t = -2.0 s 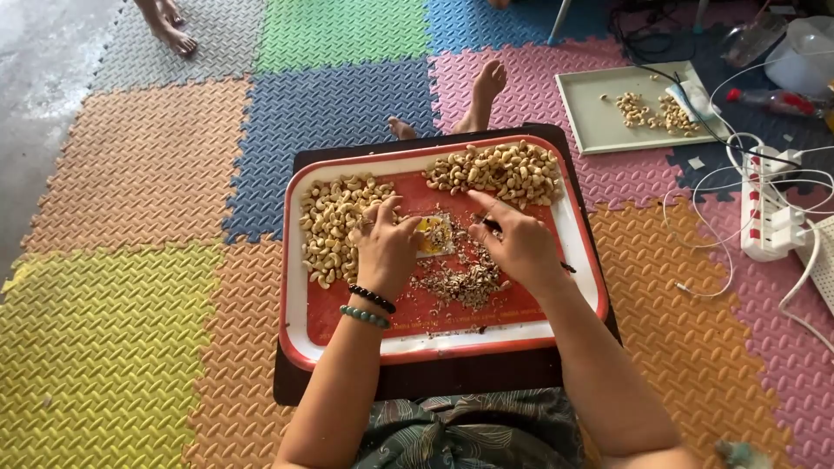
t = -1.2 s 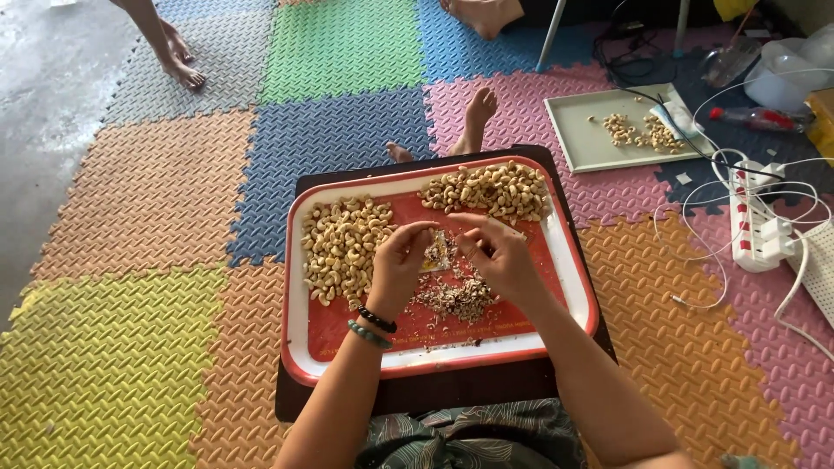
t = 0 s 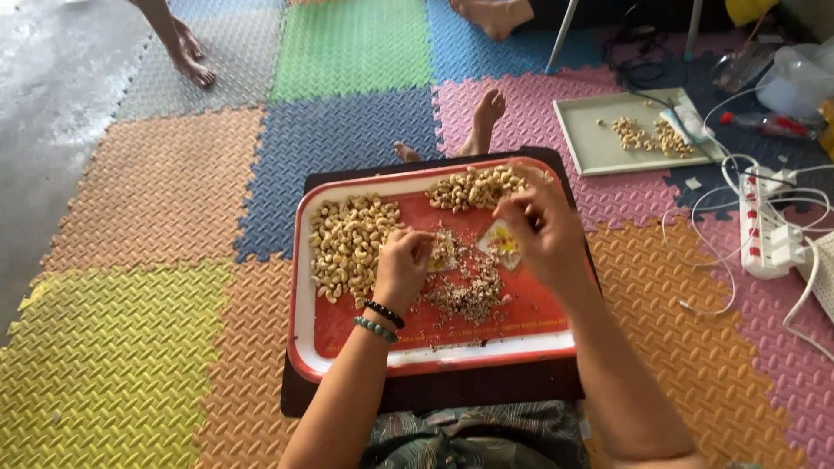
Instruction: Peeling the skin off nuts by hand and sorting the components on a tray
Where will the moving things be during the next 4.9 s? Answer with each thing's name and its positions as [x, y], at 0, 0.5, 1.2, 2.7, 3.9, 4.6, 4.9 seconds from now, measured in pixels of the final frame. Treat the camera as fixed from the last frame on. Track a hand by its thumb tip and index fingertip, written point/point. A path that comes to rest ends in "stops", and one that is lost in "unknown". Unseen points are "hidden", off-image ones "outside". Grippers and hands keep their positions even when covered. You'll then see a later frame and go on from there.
small black peeling knife: [534, 223] [511, 196] [506, 214] [486, 244] hidden [482, 251] [477, 254]
left hand: [432, 245]/[434, 239] [434, 252]/[436, 244] [431, 241]/[429, 218] [432, 234]/[435, 222] [436, 238]/[439, 226] stops
right hand: [500, 204]/[511, 167] [468, 188]/[455, 148] [466, 209]/[454, 165] [468, 232]/[462, 209] [453, 238]/[447, 228] [452, 242]/[446, 226] [446, 247]/[444, 227]

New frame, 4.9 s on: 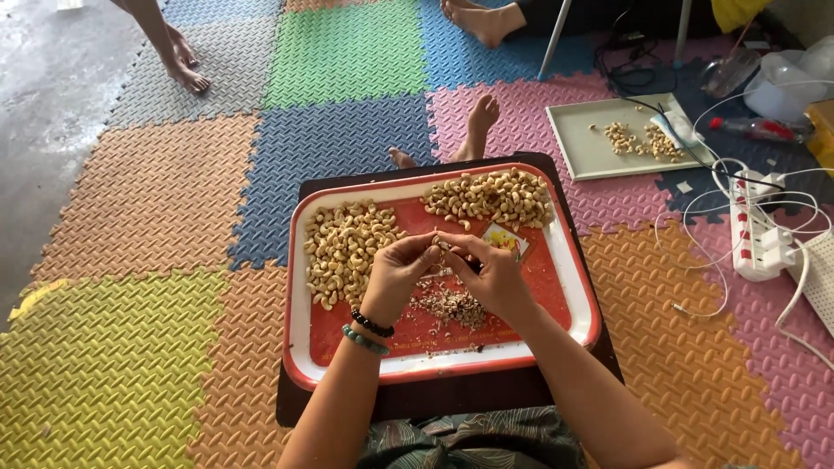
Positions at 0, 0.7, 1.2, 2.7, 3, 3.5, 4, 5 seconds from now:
small black peeling knife: [473, 262] [480, 269] [482, 261] [478, 239] [478, 241] [478, 241] [484, 249] [498, 266]
right hand: [442, 254]/[441, 235] [449, 249]/[442, 235] [453, 248]/[446, 230] [446, 244]/[450, 200] [443, 247]/[461, 196] [447, 248]/[466, 192] [459, 237]/[449, 223] [446, 244]/[436, 229]

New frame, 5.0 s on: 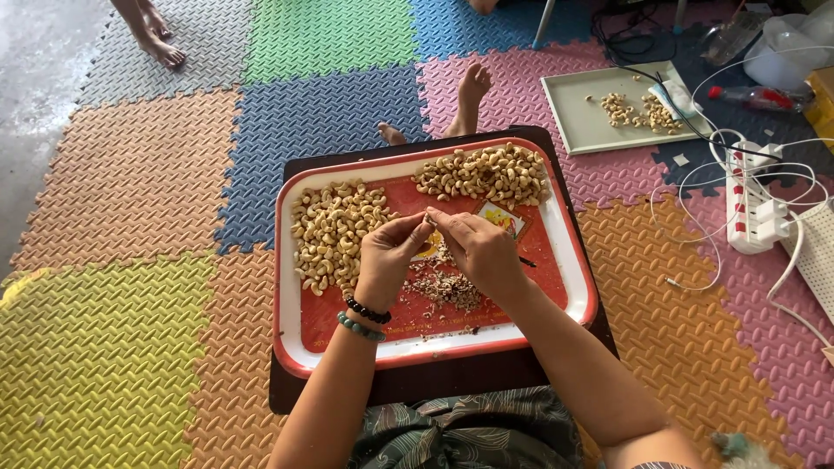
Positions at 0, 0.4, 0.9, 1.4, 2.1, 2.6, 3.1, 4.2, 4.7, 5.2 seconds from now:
small black peeling knife: [493, 248] [467, 238] [467, 238] [470, 235] [469, 236] [493, 245] [492, 249] [544, 188] [539, 214] [481, 216]
left hand: [428, 227]/[425, 214] [430, 226]/[423, 212] [432, 227]/[424, 213] [432, 226]/[427, 211] [420, 219]/[425, 209] [423, 220]/[428, 218] [424, 220]/[427, 216] [395, 215]/[386, 198] [481, 270]/[488, 242] [435, 225]/[442, 213]
right hand: [439, 225]/[428, 210] [436, 229]/[429, 209] [438, 230]/[431, 212] [444, 223]/[434, 207] [440, 230]/[432, 207] [446, 222]/[432, 209] [440, 227]/[430, 211] [527, 181]/[536, 143] [497, 200]/[490, 164] [450, 223]/[453, 177]

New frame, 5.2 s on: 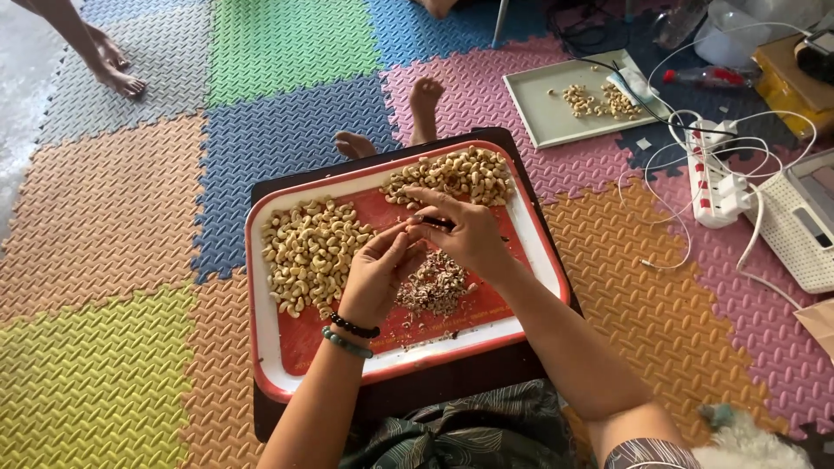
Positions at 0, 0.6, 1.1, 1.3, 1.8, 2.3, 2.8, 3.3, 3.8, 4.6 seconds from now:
small black peeling knife: [440, 223] [439, 238] [444, 236] [475, 203] [433, 241] [435, 237] [433, 237] [429, 238] [434, 238] [441, 233]
cashew nut: [409, 227] [392, 225] [398, 230] [397, 239] [393, 237] [396, 232] [392, 227] [395, 226] stops
left hand: [400, 236]/[407, 224] [389, 235]/[385, 219] [399, 238]/[390, 233] [397, 238]/[392, 241] [395, 241]/[386, 231] [392, 240]/[389, 217] [386, 234]/[389, 221] [393, 237]/[391, 225] stops
right hand: [411, 233]/[408, 188] [412, 237]/[398, 218] [416, 230]/[403, 219] [451, 200]/[442, 172] [406, 238]/[393, 228] [410, 236]/[397, 226] [407, 236]/[394, 221] [405, 236]/[392, 221] [408, 232]/[398, 220] [413, 229]/[402, 222]

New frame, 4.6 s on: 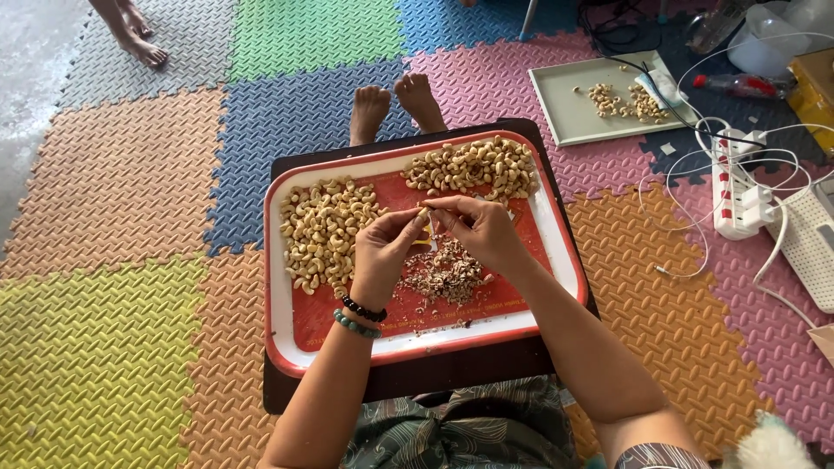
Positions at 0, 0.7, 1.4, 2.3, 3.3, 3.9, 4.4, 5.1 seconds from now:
small black peeling knife: [465, 220] [537, 208] [468, 212] [454, 227] [488, 240] [455, 228] [491, 205] [460, 227]
left hand: [421, 221]/[419, 211] [402, 219]/[399, 202] [422, 226]/[422, 208] [414, 220]/[414, 204] [413, 220]/[415, 206] [420, 222]/[416, 204] stops
right hand: [438, 213]/[427, 205] [498, 198]/[488, 160] [432, 226]/[436, 171] [428, 218]/[419, 203] [429, 219]/[416, 203] [428, 218]/[418, 204] [463, 196]/[456, 169] [432, 220]/[424, 210]

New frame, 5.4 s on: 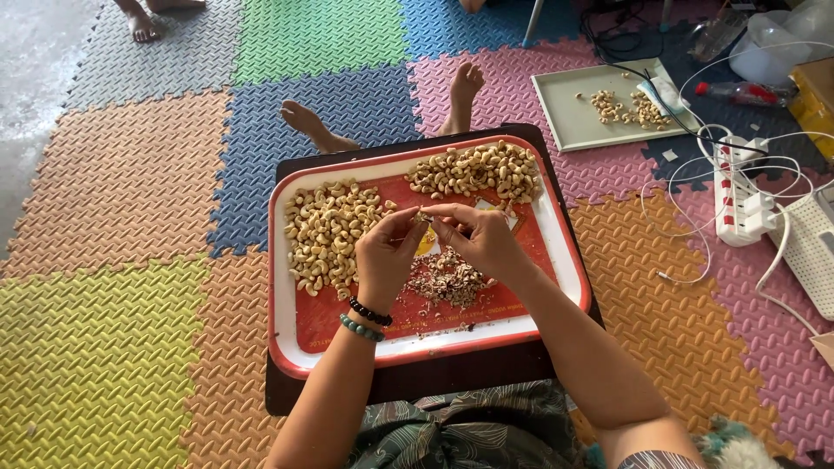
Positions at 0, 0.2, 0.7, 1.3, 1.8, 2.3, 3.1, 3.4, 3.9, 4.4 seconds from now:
small black peeling knife: [460, 228] [461, 229] [458, 231] [464, 229] [545, 209] [552, 219] [563, 230] [501, 200] [475, 216] [475, 242]
left hand: [424, 225]/[416, 209] [425, 227]/[416, 209] [425, 229]/[416, 214] [429, 228]/[422, 217] [415, 225]/[410, 205] [427, 249]/[425, 243] [398, 226]/[404, 217] [407, 227]/[407, 205] [419, 227]/[420, 208] [417, 227]/[412, 215]
right hand: [433, 222]/[424, 213] [432, 224]/[424, 212] [432, 229]/[422, 218] [436, 222]/[426, 215] [498, 184]/[504, 145] [506, 197]/[507, 160] [516, 205]/[517, 171] [469, 212]/[477, 165] [442, 205]/[447, 170] [426, 224]/[415, 209]

